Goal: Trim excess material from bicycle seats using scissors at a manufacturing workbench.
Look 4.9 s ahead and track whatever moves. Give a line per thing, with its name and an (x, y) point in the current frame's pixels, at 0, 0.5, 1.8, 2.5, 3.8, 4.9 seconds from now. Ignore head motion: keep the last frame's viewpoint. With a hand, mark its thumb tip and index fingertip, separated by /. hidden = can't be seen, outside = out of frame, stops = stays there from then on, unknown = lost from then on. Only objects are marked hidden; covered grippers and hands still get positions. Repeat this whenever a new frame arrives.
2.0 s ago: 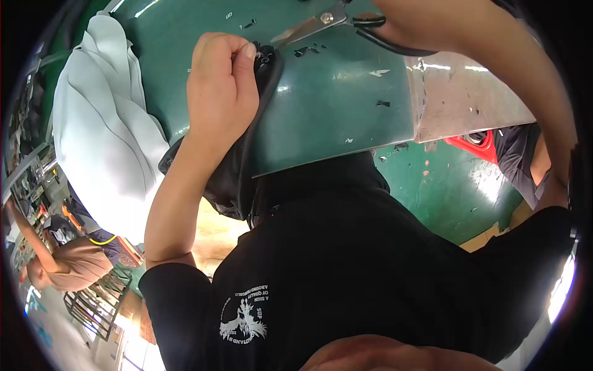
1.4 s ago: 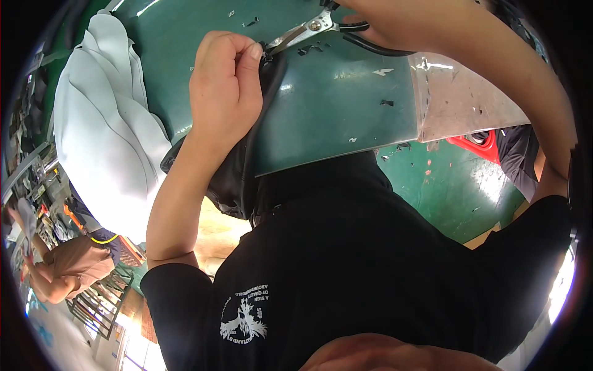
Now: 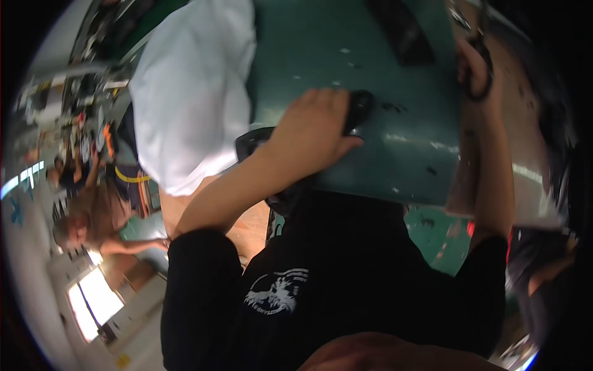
black-handled scissors: (475, 42) (473, 84) (466, 62) (474, 76) (403, 91) (419, 112)
black bicycle seat: (301, 158) (365, 122) outside outside hidden hidden
black bicycle seat: hidden hidden outside outside (212, 107) (220, 126)
left hand: (352, 140)/(344, 95) (372, 133)/(394, 86) outside outside (339, 92)/(296, 40) (343, 95)/(298, 49)
right hand: (462, 42)/(459, 53) (460, 54)/(459, 72) (447, 56)/(452, 69) (452, 72)/(457, 81) (404, 100)/(420, 93) (404, 131)/(430, 129)

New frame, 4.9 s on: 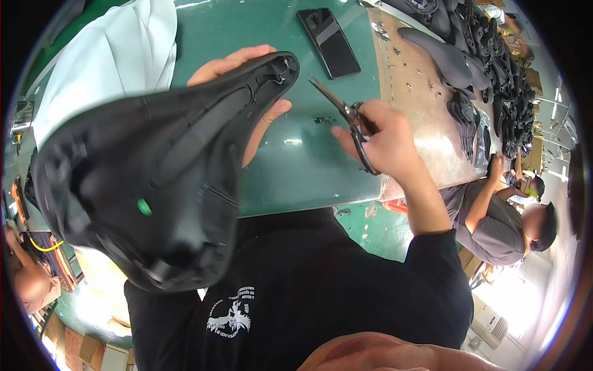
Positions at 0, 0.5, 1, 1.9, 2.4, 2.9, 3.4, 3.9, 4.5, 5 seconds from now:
black-handled scissors: (350, 115) (308, 119) (318, 113) (343, 106) (307, 113) (316, 110) (307, 110) (310, 124) (318, 115) (318, 114)
black bicycle seat: (158, 167) (284, 194) (300, 165) (343, 100) (279, 104) (278, 106) (276, 108) (267, 107) (271, 111) (262, 107)
left hand: (287, 108)/(246, 58) (277, 100)/(247, 110) (243, 76)/(233, 47) (271, 126)/(228, 38) (275, 156)/(245, 58) (276, 137)/(240, 47) (287, 146)/(239, 47) (282, 139)/(240, 47) (275, 135)/(240, 46) (276, 135)/(244, 48)
right hand: (337, 134)/(363, 129) (299, 140)/(323, 133) (305, 142)/(330, 128) (359, 112)/(374, 106) (324, 111)/(340, 101) (322, 119)/(342, 112) (323, 116)/(339, 104) (318, 133)/(338, 127) (333, 122)/(344, 110) (330, 118)/(338, 100)

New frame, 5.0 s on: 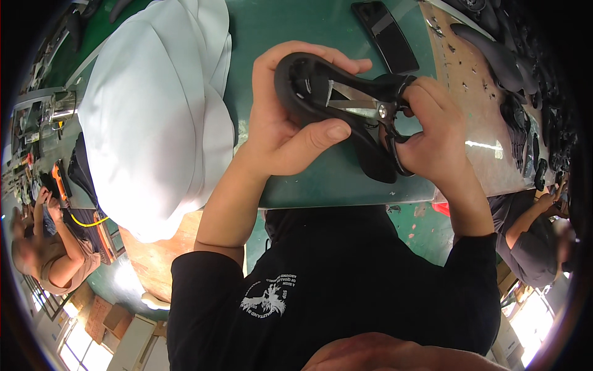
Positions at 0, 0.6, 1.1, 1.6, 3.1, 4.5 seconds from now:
black-handled scissors: (384, 112) (386, 110) (391, 112) (382, 103) (409, 117) (418, 140)
black bicycle seat: (345, 107) (337, 106) (336, 106) (334, 106) (331, 101) (332, 146)
left hand: (349, 132)/(316, 43) (347, 137)/(318, 44) (345, 135)/(316, 43) (349, 141)/(316, 46) (326, 98)/(309, 26) (342, 96)/(343, 97)
right hand: (395, 116)/(404, 100) (394, 116)/(399, 100) (393, 116)/(399, 97) (388, 113)/(395, 97) (378, 120)/(412, 123) (432, 154)/(441, 134)

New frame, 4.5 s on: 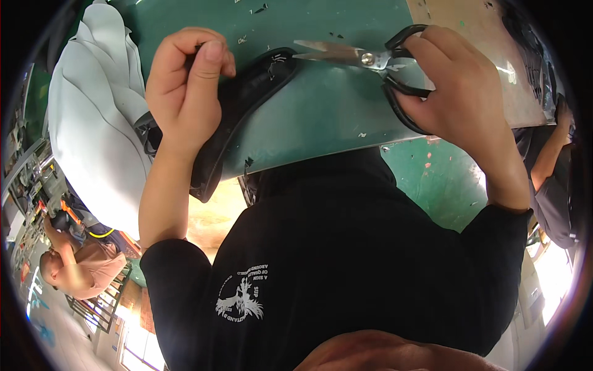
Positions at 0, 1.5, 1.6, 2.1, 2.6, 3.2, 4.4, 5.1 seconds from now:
black-handled scissors: (372, 60) (364, 63) (367, 63) (373, 62) (360, 56) (397, 14) outside outside
black bicycle seat: (222, 111) (201, 147) (201, 149) (203, 147) (202, 146) (201, 146) (176, 52) hidden
left hand: (212, 47)/(217, 46) (218, 56)/(217, 34) (217, 57)/(216, 35) (221, 55)/(221, 35) (220, 54)/(220, 35) (249, 53)/(241, 44) (230, 40)/outside unknown
right hand: (402, 77)/(405, 45) (373, 83)/(401, 67) (379, 83)/(403, 66) (387, 76)/(403, 62) (380, 73)/(393, 56) (371, 38)/(420, 40) outside outside

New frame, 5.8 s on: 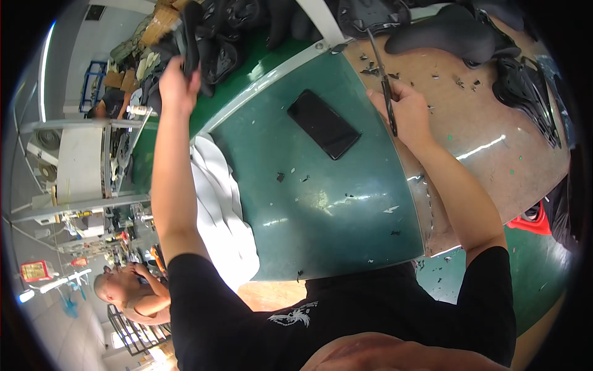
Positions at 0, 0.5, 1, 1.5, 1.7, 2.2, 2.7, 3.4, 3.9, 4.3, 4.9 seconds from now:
black-handled scissors: (385, 88) (390, 84) (411, 87) (411, 89) (405, 86) (406, 80) (397, 88) (361, 161) (324, 155) stops
black bicycle seat: (190, 39) (209, 34) hidden hidden hidden hidden hidden hidden hidden hidden hidden
black bicycle seat: hidden hidden (176, 120) (186, 109) (185, 102) (212, 83) (219, 189) (223, 182) (227, 161) (220, 177) (231, 177)
left hand: (182, 57)/(193, 61) (194, 89)/(192, 89) (176, 143)/(163, 145) (189, 136)/(171, 136) (189, 136)/(176, 129) (214, 134)/(189, 119) (247, 205)/(233, 162) (281, 205)/(266, 164) (275, 187)/(252, 147) (247, 186)/(254, 162) (255, 173)/(264, 166)
right hand: (367, 93)/(381, 105) (370, 91)/(379, 101) (392, 92)/(396, 100) (396, 95)/(399, 101) (386, 91)/(392, 98) (389, 86)/(394, 97) (377, 100)/(390, 102) (349, 166)/(354, 157) (311, 169)/(319, 165) (312, 170)/(320, 167) (310, 170)/(319, 170)

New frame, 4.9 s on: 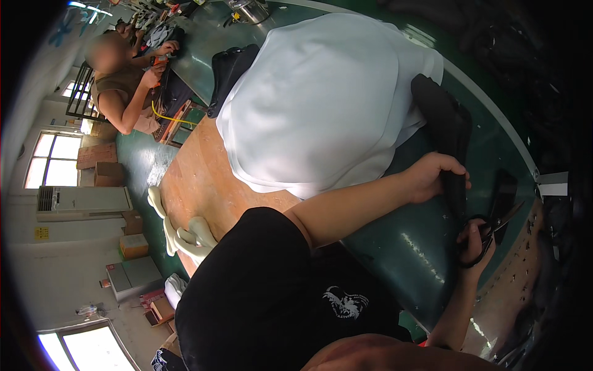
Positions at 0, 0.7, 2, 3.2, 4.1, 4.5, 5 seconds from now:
black bicycle seat: (449, 139) (448, 135) hidden (447, 135) (420, 123) (419, 140) (449, 104)
right hand: (475, 222)/(469, 224) (472, 224)/(468, 223) (472, 224)/(469, 223) (472, 224)/(468, 224) (468, 228)/(479, 228) (478, 227)/(488, 230) (469, 220)/(463, 224)

